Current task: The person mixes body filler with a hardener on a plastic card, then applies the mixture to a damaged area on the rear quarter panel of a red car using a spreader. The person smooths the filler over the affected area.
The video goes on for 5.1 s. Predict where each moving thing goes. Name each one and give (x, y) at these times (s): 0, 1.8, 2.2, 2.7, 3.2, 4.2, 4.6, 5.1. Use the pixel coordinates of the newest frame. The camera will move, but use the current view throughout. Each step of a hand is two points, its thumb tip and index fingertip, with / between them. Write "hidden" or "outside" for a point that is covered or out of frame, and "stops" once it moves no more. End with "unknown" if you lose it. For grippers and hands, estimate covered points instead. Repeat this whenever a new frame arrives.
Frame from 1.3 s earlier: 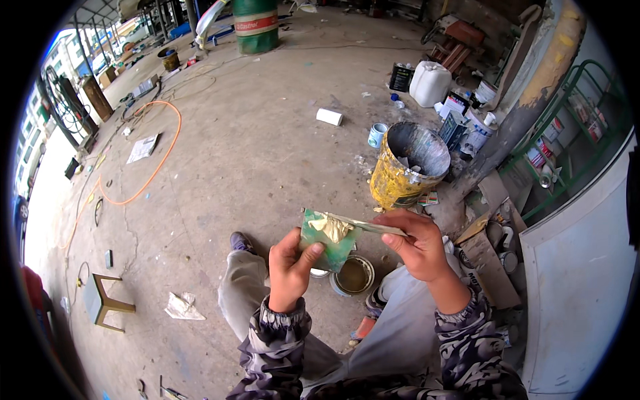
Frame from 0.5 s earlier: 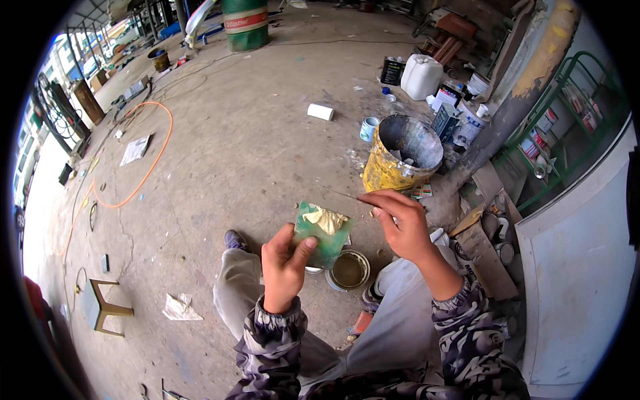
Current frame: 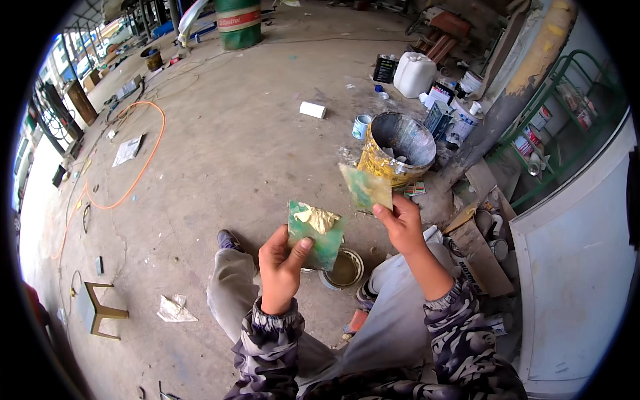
green plastic mixing card: (315, 235) (321, 253) (297, 250) (232, 231) (202, 235) (235, 215) (219, 227) (197, 227)
translucent greenish spreader: (367, 188) (357, 247) (323, 220) (231, 199) (204, 209) (239, 197) (223, 206) (192, 231)
round metal can lid: (303, 267) (303, 267) (303, 267) (303, 267) (309, 257) (343, 267) (343, 265) (338, 268)
left hand: (311, 238)/(309, 240) (312, 252)/(320, 242) (290, 252)/(294, 240) (223, 231)/(222, 222) (192, 235)/(191, 229) (229, 219)/(231, 215) (215, 227)/(212, 225) (198, 242)/(190, 223)
right hand: (374, 211)/(366, 197) (359, 239)/(339, 239) (335, 229)/(330, 220) (256, 204)/(256, 218) (319, 252)/(326, 251) (360, 268)/(364, 268) (343, 278)/(341, 264) (327, 264)/(330, 264)

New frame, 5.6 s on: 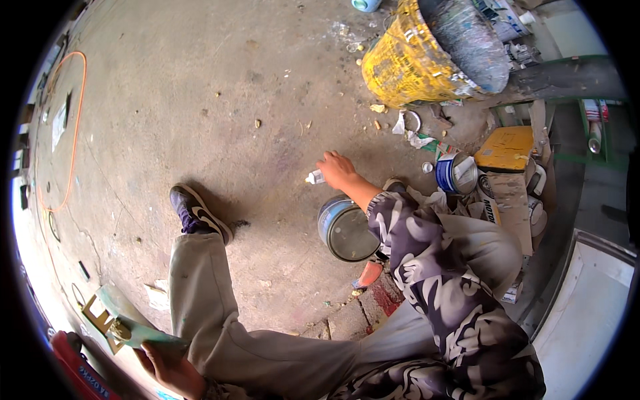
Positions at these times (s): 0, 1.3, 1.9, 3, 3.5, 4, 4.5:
green plastic mixing card: (143, 336) (297, 281) (324, 286) (332, 292) stops
translucent greenish spreader: (118, 307) (315, 230) (330, 235) stops
white and blue hardener tube: (319, 176) (444, 310) (403, 313) (388, 311) stops
left hand: (157, 348)/(137, 340) (286, 290)/(288, 279) (317, 286)/(323, 277) (329, 302)/(324, 293) (330, 306)/(323, 297) (326, 304)/(321, 292) (329, 303)/(324, 291)
right hand: (326, 170)/(323, 167) (446, 300)/(412, 293) (365, 290)/(392, 283) (360, 287)/(379, 286) (365, 290)/(375, 283) (366, 301)/(378, 287) (370, 301)/(389, 292)

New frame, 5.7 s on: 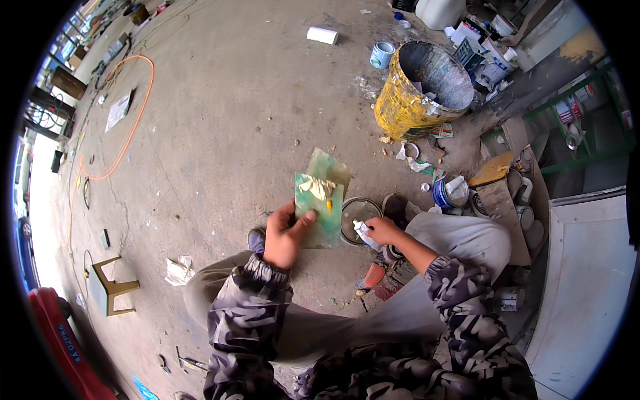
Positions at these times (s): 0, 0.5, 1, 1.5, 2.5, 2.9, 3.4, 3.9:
green plastic mixing card: (318, 210) (335, 245) (332, 256) (322, 227) (294, 228) (294, 215) (255, 123) hidden
translucent greenish spreader: (329, 170) (347, 203) (368, 239) (345, 245) (325, 240) (325, 218) (275, 111) hidden
left hand: (313, 213)/(316, 204) (329, 251)/(334, 239) (325, 259)/(331, 249) (313, 247)/(311, 241) (284, 249)/(280, 238) (281, 235)/(279, 222) (243, 145)/(242, 130) unknown
right hand: (366, 234)/(368, 230) (367, 208)/(346, 203) (373, 239)/(364, 230) (344, 246)/(339, 231) (337, 244)/(326, 229) (338, 224)/(327, 206) (291, 118)/(274, 101) unknown

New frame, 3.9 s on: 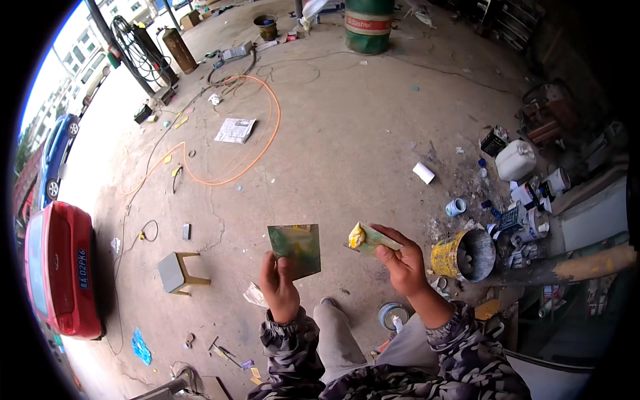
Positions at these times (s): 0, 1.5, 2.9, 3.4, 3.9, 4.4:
green plastic mixing card: (295, 250) (100, 180) (60, 172) (63, 162) (63, 160) (64, 156)
translucent greenish spreader: (374, 240) (211, 177) (62, 167) (64, 152) stops
left hand: (281, 257)/(288, 253) (94, 184)/(100, 179) (59, 175)/(59, 174) (62, 164)/(62, 164) (62, 162)/(64, 161) (63, 158)/(63, 158)
right hand: (381, 247)/(370, 230) (207, 176)/(207, 180) (65, 166)/(62, 165) (66, 150)/(64, 150) stops

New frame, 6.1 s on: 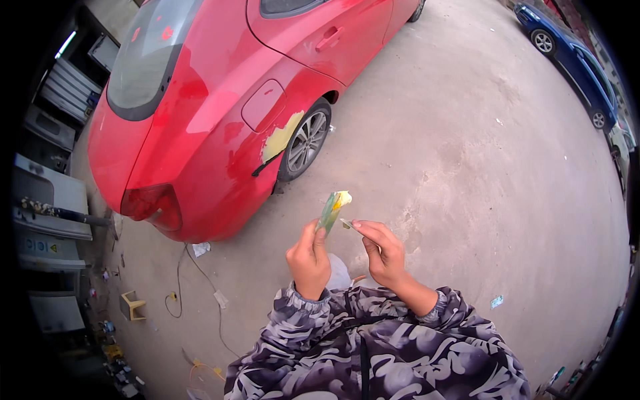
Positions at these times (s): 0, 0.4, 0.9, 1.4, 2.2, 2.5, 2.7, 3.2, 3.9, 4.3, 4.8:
green plastic mixing card: (331, 213) (292, 182) (262, 183) (293, 170) (281, 188) (287, 195) (297, 188) (293, 182) (296, 184) (299, 190) (296, 183)
translucent greenish spreader: (347, 224) (301, 196) (280, 167) (298, 169) (289, 185) (299, 177) (304, 178) (299, 181) (300, 178) (309, 175) (300, 183)
left hand: (321, 229)/(320, 220) (284, 199)/(283, 193) (251, 185)/(260, 183) (293, 178)/(291, 176) (286, 195)/(282, 194) (286, 199)/(283, 194) (294, 193)/(291, 187) stops
right hand: (366, 236)/(357, 222) (325, 204)/(312, 194) (290, 169)/(278, 163) (306, 174)/(297, 168) (300, 184)/(293, 184) (303, 177)/(295, 173) (308, 179)/(300, 178) (308, 182)/(302, 180) (309, 180)/(303, 178) (311, 176)/(305, 173) (308, 185)/(302, 182)

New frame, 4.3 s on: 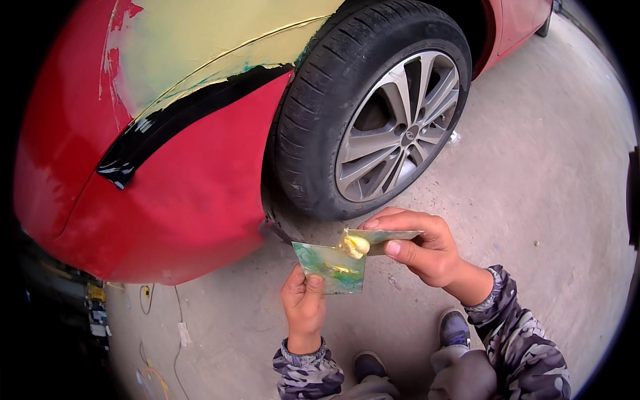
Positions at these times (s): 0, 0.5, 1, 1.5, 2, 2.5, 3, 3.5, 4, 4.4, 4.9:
green plastic mixing card: (330, 267) (331, 238) (325, 244) (333, 267) (327, 248) (321, 247) (325, 255) (323, 267) (324, 248) (324, 244) (317, 249)
translucent greenish spreader: (380, 241) (343, 246) (347, 248) (382, 227) (345, 245) (338, 253) (346, 239) (385, 224) (342, 243) (336, 246) (338, 251)
left hand: (312, 278)/(315, 255) (322, 264)/(322, 253) (313, 269)/(312, 259) (313, 278)/(314, 267) (321, 271)/(321, 260) (313, 270)/(310, 258) (313, 274)/(310, 265) (307, 278)/(308, 264) (321, 270)/(319, 261) (318, 269)/(315, 258) (306, 272)/(303, 262)
right hand: (390, 248)/(366, 229) (368, 261)/(350, 250) (378, 256)/(361, 249) (391, 238)/(374, 217) (371, 260)/(355, 248) (369, 263)/(350, 254) (375, 251)/(361, 240) (397, 229)/(383, 210) (364, 260)/(349, 249) (362, 262)/(344, 251) (371, 259)/(355, 244)

